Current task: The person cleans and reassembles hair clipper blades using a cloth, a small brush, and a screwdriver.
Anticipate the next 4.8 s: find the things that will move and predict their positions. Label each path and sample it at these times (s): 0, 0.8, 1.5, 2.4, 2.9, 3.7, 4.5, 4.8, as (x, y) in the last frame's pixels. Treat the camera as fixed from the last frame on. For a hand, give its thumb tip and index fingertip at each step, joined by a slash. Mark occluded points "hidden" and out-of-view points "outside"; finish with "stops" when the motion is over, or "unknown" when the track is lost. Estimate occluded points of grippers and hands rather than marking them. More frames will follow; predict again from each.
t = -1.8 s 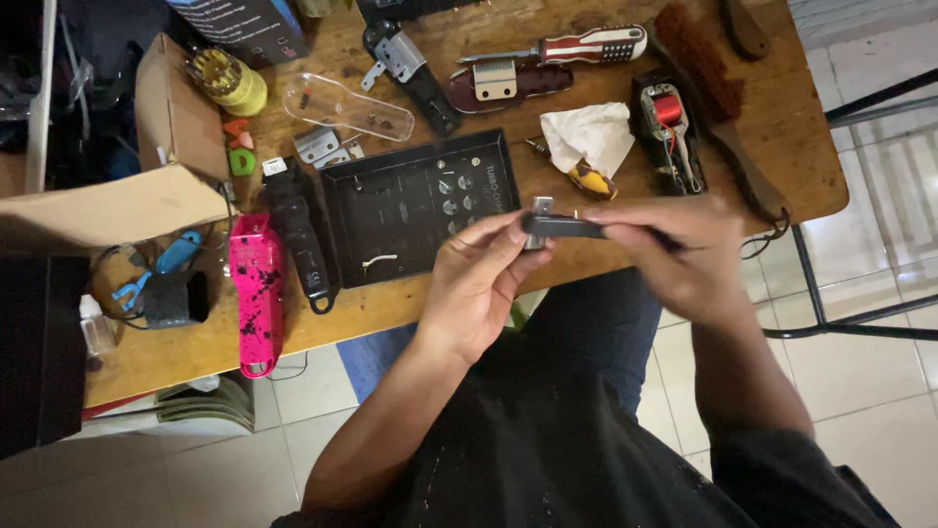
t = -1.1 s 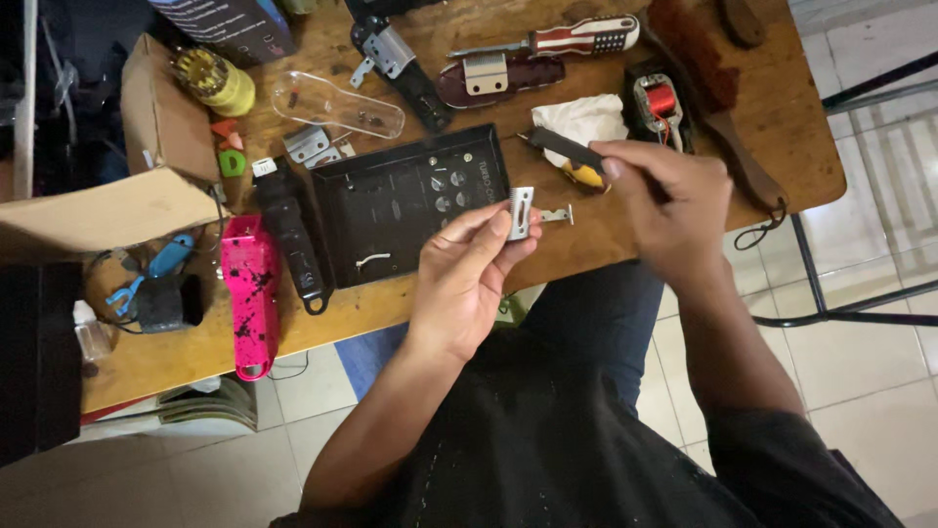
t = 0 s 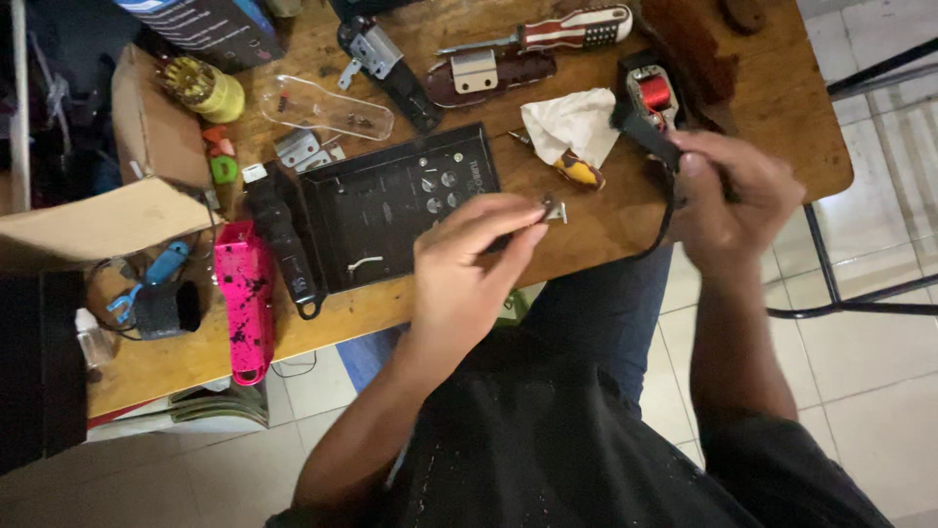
small black cleaning brush: (667, 150) (647, 169) (630, 175) stops
large toothed metal clipper blade: (473, 70) (473, 70) (492, 67) (488, 76) (495, 89) (491, 80) (486, 88) (486, 79)
flag-patterned screwdriver: (557, 34) (557, 34) (557, 34) (557, 34) (557, 34) (575, 18) outside outside
maroon clipper housing cover: (498, 75) (498, 75) (498, 75) (508, 79) (516, 75) (522, 66) (526, 61) (527, 60)
left hand: (535, 230)/(537, 211) (555, 137)/(555, 128) (505, 68)/(507, 46) (509, 54)/(499, 54) (509, 101)/(502, 71) (504, 96)/(505, 59) (481, 98)/(520, 55) (491, 92)/(509, 51)
right hand: (696, 152)/(684, 136) (668, 175)/(665, 159) (649, 177)/(645, 161) (645, 183)/(642, 165) stops

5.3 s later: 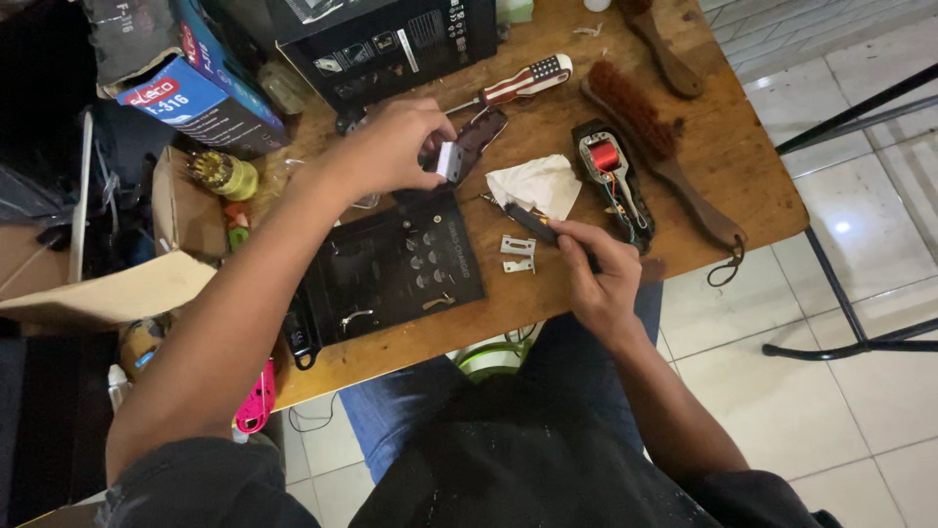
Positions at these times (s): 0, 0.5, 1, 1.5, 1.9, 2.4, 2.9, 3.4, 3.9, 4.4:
small black cleaning brush: (553, 236) (553, 235) (553, 236) (551, 234) (550, 234) (548, 235) (548, 235) (550, 235) (554, 231) (435, 312)
large toothed metal clipper blade: (450, 161) (456, 159) (471, 158) (475, 157) (481, 153) (486, 152) (491, 145) (466, 131) (407, 260) (366, 295)
maroon clipper housing cover: (475, 141) (479, 142) (489, 148) (487, 146) (495, 148) stops
left hand: (439, 180)/(450, 140) (446, 177)/(458, 138) (459, 176)/(478, 135) (465, 176)/(481, 135) (469, 172)/(486, 134) (477, 177)/(495, 134) (486, 169)/(501, 114) (462, 146)/(466, 96) (366, 269)/(400, 214) (331, 319)/(354, 261)
right hand: (565, 236)/(558, 222) (564, 236)/(557, 221) (564, 236)/(559, 223) (564, 238)/(559, 222) (561, 236)/(556, 220) (562, 235)/(555, 220) (561, 235)/(555, 219) (562, 234)/(554, 220) (572, 237)/(563, 223) (457, 324)/(440, 301)

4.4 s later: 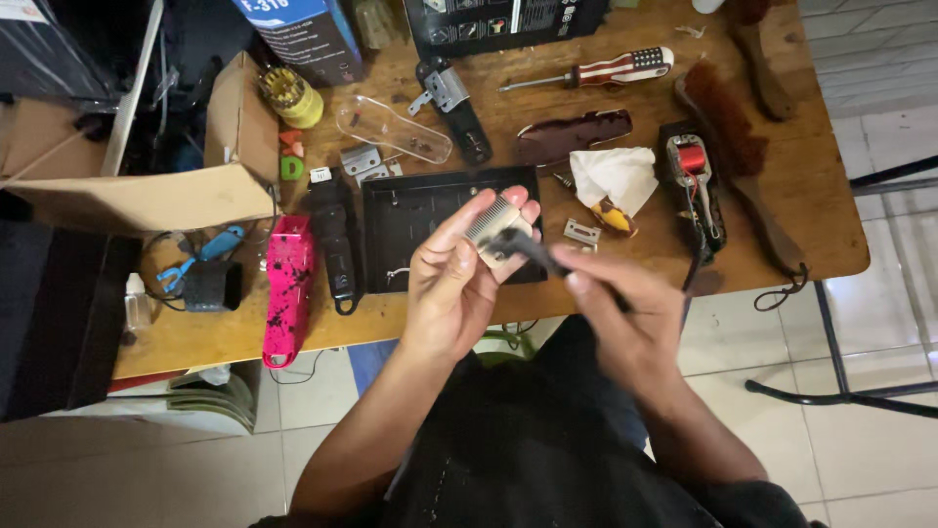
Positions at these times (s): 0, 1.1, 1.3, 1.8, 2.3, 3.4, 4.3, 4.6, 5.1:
small black cleaning brush: (558, 264) (520, 249) (538, 226) (494, 256) (514, 229) (537, 236) (503, 260) (513, 244) (533, 211)
large toothed metal clipper blade: (498, 230) (442, 223) (435, 224) (462, 223) (467, 230) (449, 231) (475, 232) (477, 248) (511, 245)
left hand: (462, 245)/(489, 194) (413, 238)/(430, 189) (404, 239)/(419, 190) (435, 248)/(446, 199) (448, 247)/(446, 193) (418, 246)/(423, 187) (468, 250)/(459, 204) (473, 245)/(470, 216) (505, 275)/(488, 216)
right hand: (578, 280)/(567, 254) (537, 258)/(528, 244) (554, 234)/(546, 214) (510, 267)/(503, 246) (533, 248)/(530, 233) (551, 250)/(548, 228) (497, 261)/(504, 249) (504, 252)/(517, 243) (534, 237)/(541, 250)

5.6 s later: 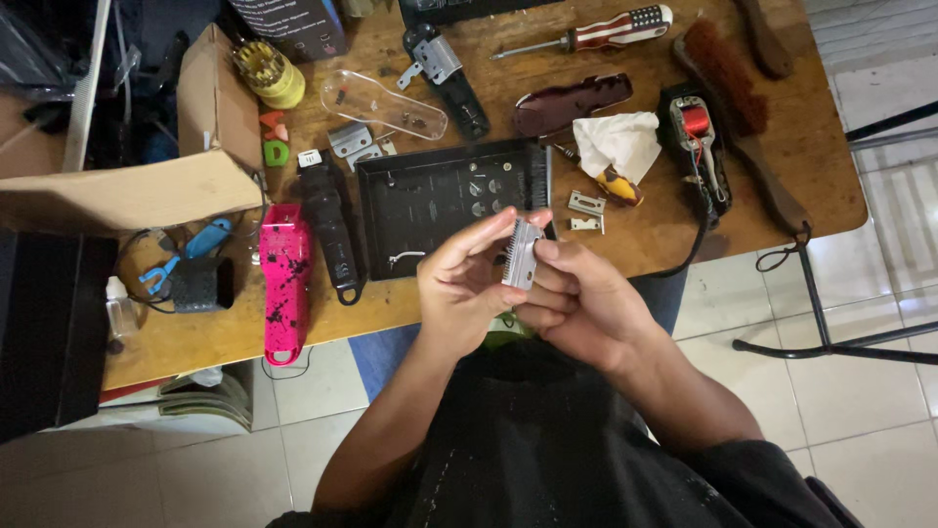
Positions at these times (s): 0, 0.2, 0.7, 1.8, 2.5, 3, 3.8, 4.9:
small black cleaning brush: (545, 205) (554, 217) (569, 211) (554, 178) (571, 217) (557, 210) (517, 79) (528, 78)
large toothed metal clipper blade: (523, 254) (497, 243) (493, 236) (512, 243) (477, 219) (495, 228) (481, 217) (550, 265)
white tissue cloth: (616, 144) (616, 144) (616, 144) (616, 144) (616, 144) (616, 144) (616, 144) (593, 251)
left hand: (527, 297)/(506, 212) (496, 276)/(487, 203) (476, 265)/(488, 208) (486, 265)/(514, 217) (468, 247)/(467, 192) (485, 247)/(482, 196) (473, 243)/(460, 184) (558, 300)/(537, 236)
right hand: (548, 240)/(571, 270) (577, 231)/(549, 256) (597, 228)/(586, 200) (591, 181)/(570, 185) (593, 226)/(579, 205) (573, 215)/(563, 194) (538, 71)/(527, 59) (595, 268)/(616, 253)

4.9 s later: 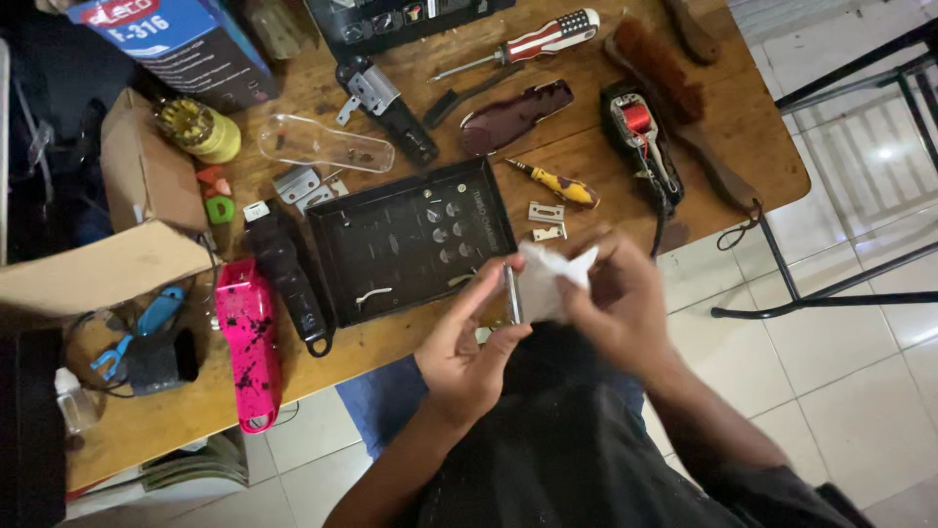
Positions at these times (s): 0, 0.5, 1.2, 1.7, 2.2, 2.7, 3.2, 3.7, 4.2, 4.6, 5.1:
large toothed metal clipper blade: (513, 295) (566, 314) (523, 312) (511, 303) (516, 296) (538, 322) (521, 339) (505, 354) (515, 344) (503, 356) (494, 349)
white tissue cloth: (553, 279) (596, 280) (529, 292) (514, 291) (501, 302) (516, 324) (508, 358) (473, 367) (490, 350) stops
left hand: (525, 329)/(496, 267) (579, 348)/(556, 293) (537, 330)/(511, 283) (521, 320)/(479, 276) (528, 335)/(471, 274) (528, 353)/(510, 326) (510, 379)/(519, 349) (498, 368)/(483, 351) (480, 353)/(478, 339) (484, 364)/(478, 352) (487, 355)/(478, 335)
right hand: (559, 286)/(577, 269) (596, 283)/(615, 273) (571, 312)/(555, 300) (550, 316)/(544, 302) (540, 311)/(553, 286) (546, 329)/(552, 316) (532, 349)/(548, 336) (504, 385)/(520, 338) (524, 359)/(542, 340) (515, 363)/(520, 347) (506, 355)/(504, 343)

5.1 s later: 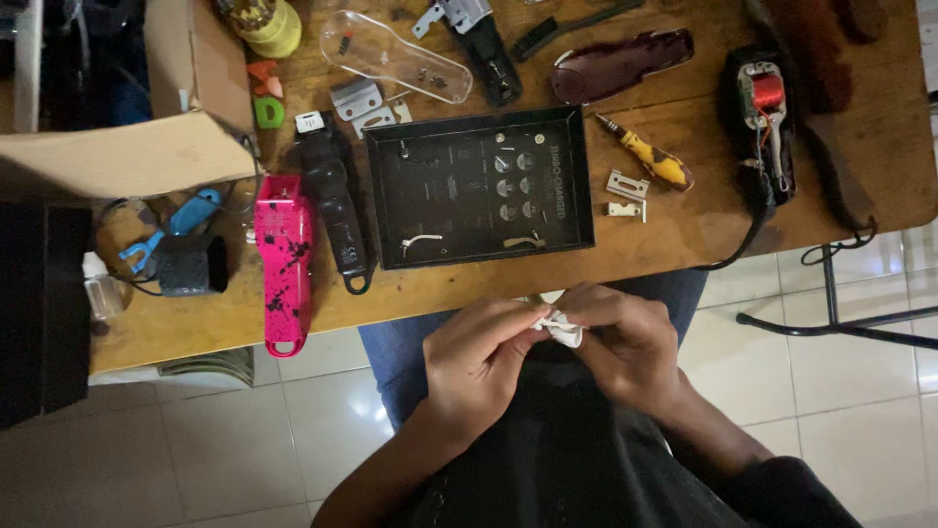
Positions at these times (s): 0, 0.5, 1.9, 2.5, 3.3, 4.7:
large toothed metal clipper blade: (554, 320) (553, 319) (520, 298) (549, 277) (558, 291) (534, 261)
white tissue cloth: (558, 327) (554, 325) (522, 301) (563, 276) (575, 291) (576, 257)
left hand: (547, 326)/(543, 302) (540, 325)/(535, 307) (517, 318)/(507, 280) (526, 296)/(515, 270) (538, 306)/(537, 290) (520, 285)/(504, 274)
right hand: (561, 327)/(567, 316) (559, 327)/(566, 302) (528, 320)/(534, 299) (573, 289)/(578, 285) (582, 300)/(589, 279) (594, 287)/(616, 285)

